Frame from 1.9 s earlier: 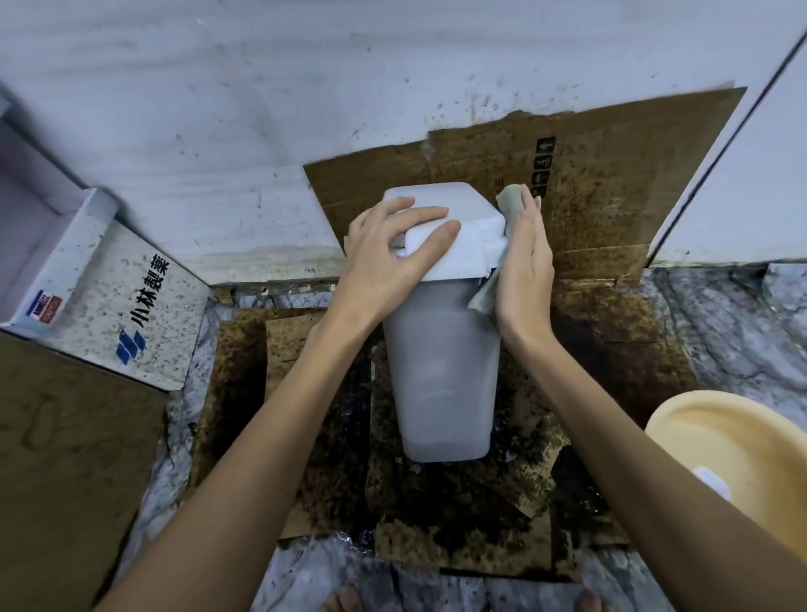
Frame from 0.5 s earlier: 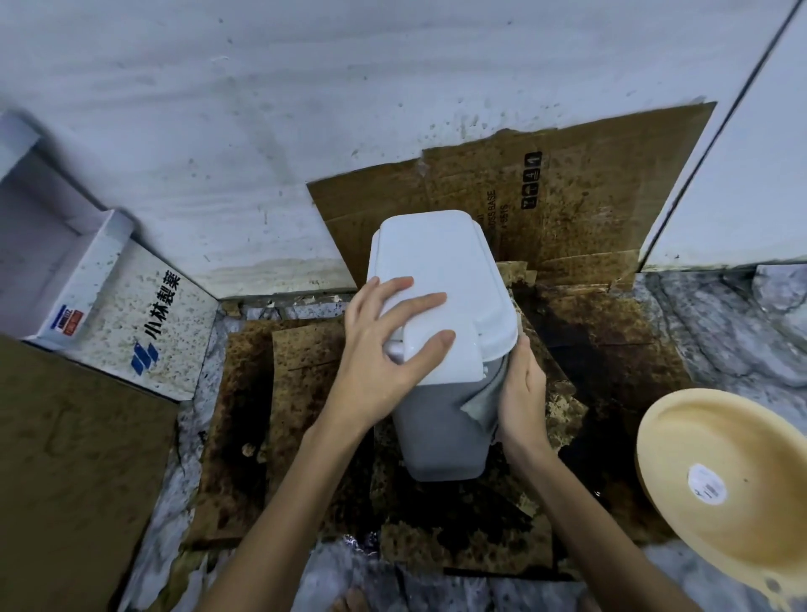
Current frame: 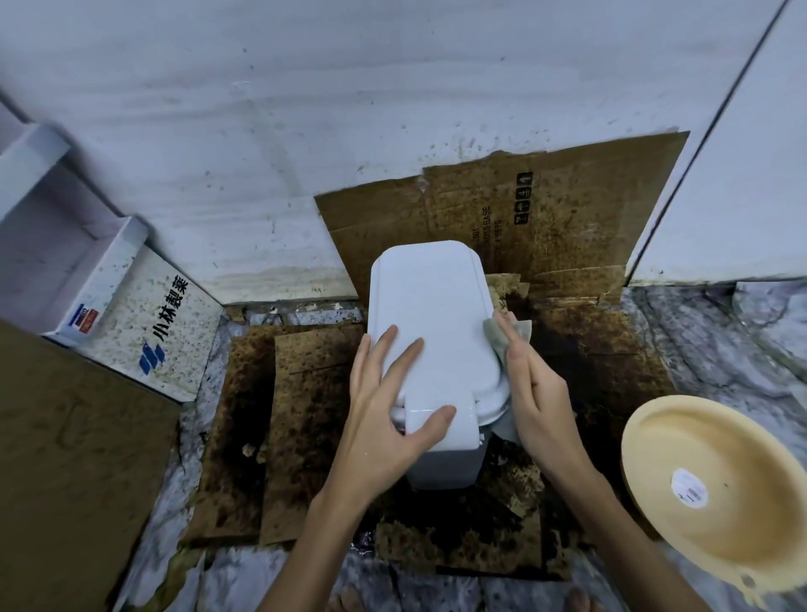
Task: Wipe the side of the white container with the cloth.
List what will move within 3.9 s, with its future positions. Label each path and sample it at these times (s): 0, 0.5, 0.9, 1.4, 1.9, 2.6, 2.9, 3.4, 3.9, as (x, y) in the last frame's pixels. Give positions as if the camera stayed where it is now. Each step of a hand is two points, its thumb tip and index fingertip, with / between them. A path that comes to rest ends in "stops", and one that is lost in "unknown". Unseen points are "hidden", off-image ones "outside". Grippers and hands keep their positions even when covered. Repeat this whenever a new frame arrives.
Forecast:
white lidded pedal bin: (436, 353) (431, 368) (430, 375) (431, 374) (436, 374) (451, 371) (447, 375) (448, 375) (454, 369)
grey-green cloth: (507, 366) (484, 364) (479, 326) (480, 298) (504, 299) (560, 385) (584, 380) (553, 318) (573, 336)
left hand: (449, 403)/(422, 339) (448, 432)/(417, 366) (450, 426)/(411, 375) (457, 429)/(375, 385) (446, 424)/(373, 360) (396, 368)/(406, 307) (381, 379)/(382, 317) (384, 391)/(346, 344) (378, 377)/(347, 323)
right hand: (509, 345)/(497, 313) (453, 379)/(449, 328) (437, 327)/(439, 280) (430, 304)/(425, 258) (453, 300)/(456, 255) (529, 332)/(558, 293) (572, 328)/(570, 293) (502, 309)/(479, 280) (512, 320)/(499, 273)

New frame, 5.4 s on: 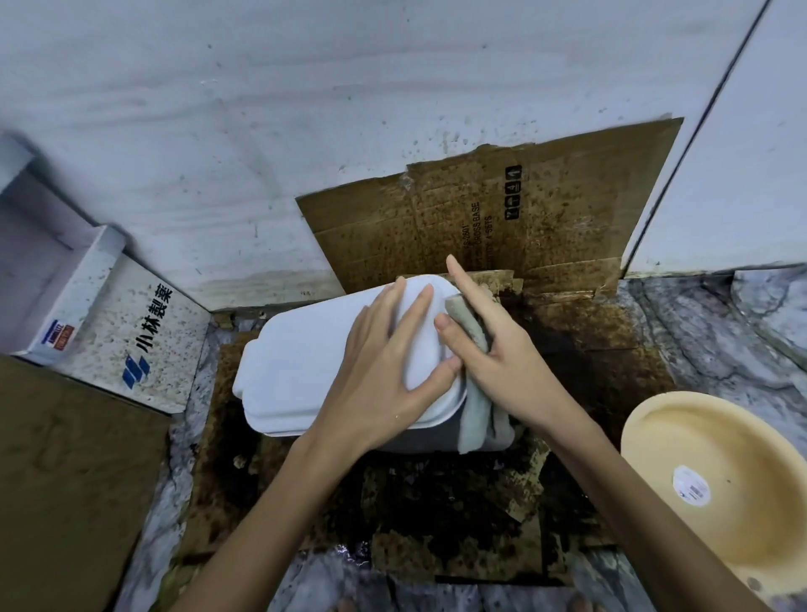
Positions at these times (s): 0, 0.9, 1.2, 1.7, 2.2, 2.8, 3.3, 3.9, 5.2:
white lidded pedal bin: (372, 366) (363, 367) (359, 364) (359, 359) (362, 359) (352, 359) (350, 362) stops
grey-green cloth: (474, 372) (376, 354) (370, 363) (416, 380) (409, 373) (431, 384) (354, 359) (438, 380) (351, 362)
left hand: (451, 355)/(428, 285) (350, 349)/(350, 289) (343, 345)/(339, 288) (316, 345)/(314, 291) (320, 347)/(317, 292) (326, 347)/(324, 290) (337, 347)/(333, 290) (324, 352)/(322, 296) (326, 363)/(326, 304)
right hand: (438, 317)/(451, 257) (380, 333)/(388, 270) (371, 343)/(384, 299) (426, 354)/(445, 325) (420, 345)/(440, 320) (439, 360)/(457, 334) (362, 322)/(379, 285) (446, 353)/(459, 332) (362, 326)/(374, 290)

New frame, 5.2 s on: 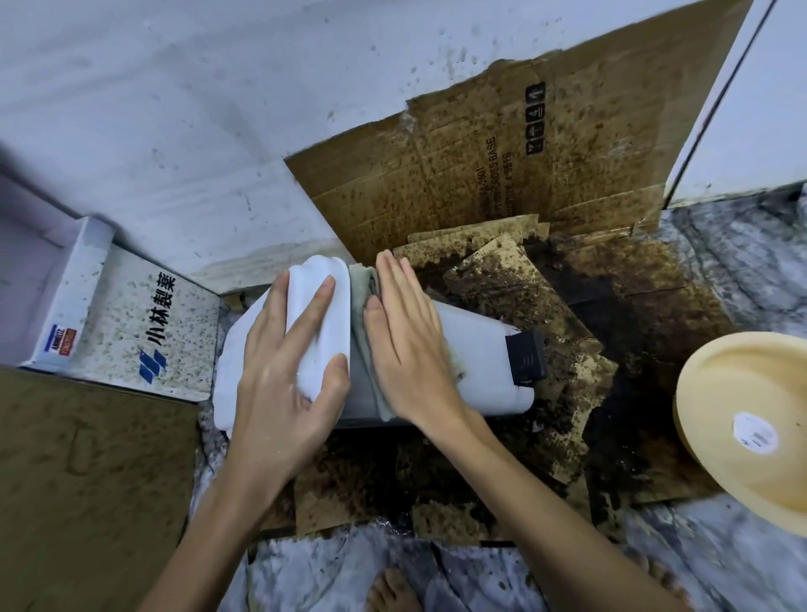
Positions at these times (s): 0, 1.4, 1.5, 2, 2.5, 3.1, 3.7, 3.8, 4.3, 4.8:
white lidded pedal bin: (366, 351) (375, 348) (372, 349) (368, 354) (379, 346) (452, 346) (464, 344) (464, 346) (484, 330) (506, 352)
grey-green cloth: (368, 343) (473, 347) (451, 342) (411, 310) (472, 291) (593, 319) (622, 321) (622, 323) (661, 370) (624, 456)
left hand: (339, 352)/(329, 281) (352, 342)/(344, 269) (346, 341)/(337, 270) (387, 341)/(373, 263) (435, 318)/(411, 257) (417, 349)/(391, 290) (406, 365)/(366, 289) (404, 363)/(368, 292) (399, 291)/(395, 218) (445, 290)/(454, 223)
right hand: (375, 301)/(385, 256) (467, 315)/(490, 293) (442, 312)/(468, 281) (415, 272)/(383, 269) (447, 266)/(464, 205) (541, 311)/(537, 244) (556, 309)/(559, 241) (559, 310)/(561, 242) (596, 332)/(642, 256) (555, 408)/(659, 355)

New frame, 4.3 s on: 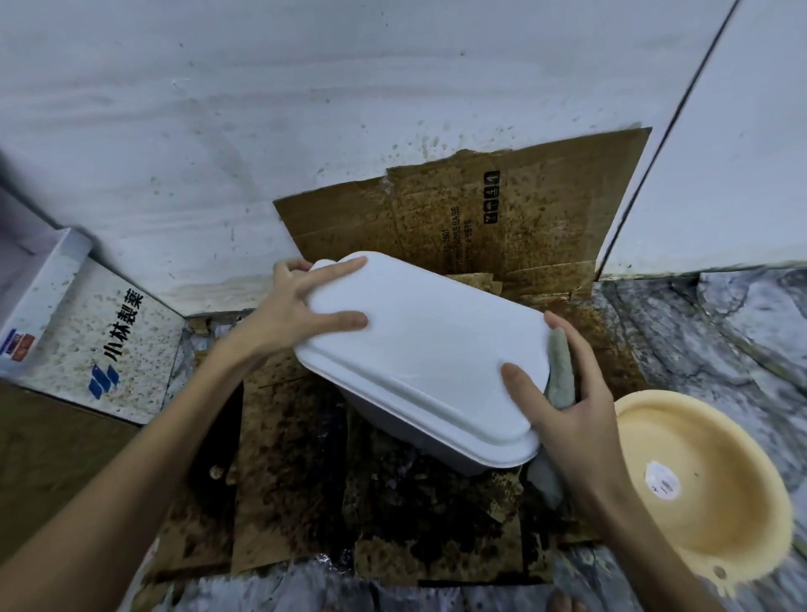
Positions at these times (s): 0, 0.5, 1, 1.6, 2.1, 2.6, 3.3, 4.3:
white lidded pedal bin: (429, 363) (443, 386) (432, 399) (430, 397) (444, 364) (431, 380) stops
grey-green cloth: (557, 404) (526, 470) (556, 393) (503, 361) (529, 380) (507, 386) (514, 392) (438, 370)
left hand: (362, 326)/(365, 266) (402, 329)/(414, 275) (374, 348)/(344, 292) (412, 391)/(349, 330) (429, 344)/(409, 271) (413, 368)/(386, 295) (401, 368)/(372, 304) (391, 337)/(394, 349)
right hand: (512, 370)/(549, 315) (478, 430)/(555, 391) (517, 371)/(521, 323) (450, 372)/(439, 301) (475, 356)/(495, 292) (454, 369)/(467, 307) (487, 344)/(498, 296) (464, 326)/(461, 270)

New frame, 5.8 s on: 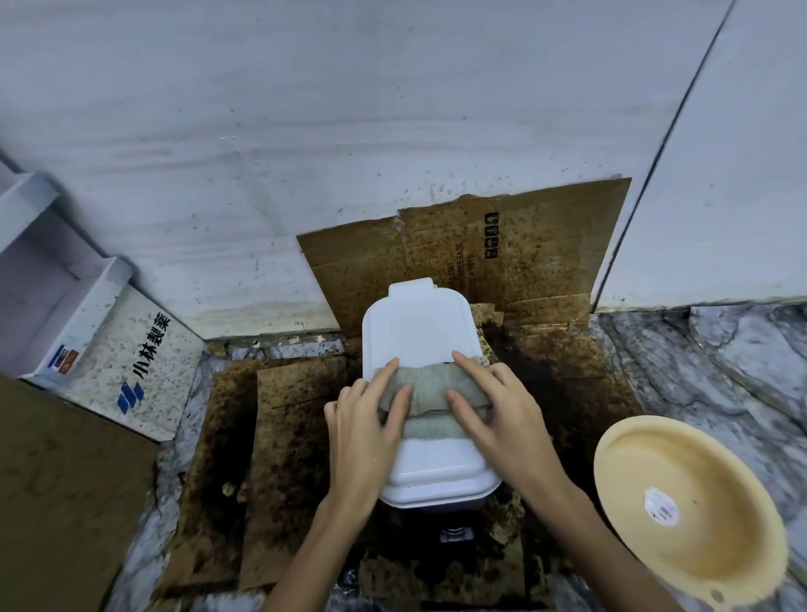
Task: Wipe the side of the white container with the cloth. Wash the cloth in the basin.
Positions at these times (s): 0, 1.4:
grey-green cloth: (432, 397) (742, 391)
left hand: (405, 386)/(395, 357) (692, 347)/(693, 322)
right hand: (451, 394)/(457, 352) (796, 393)/(788, 355)

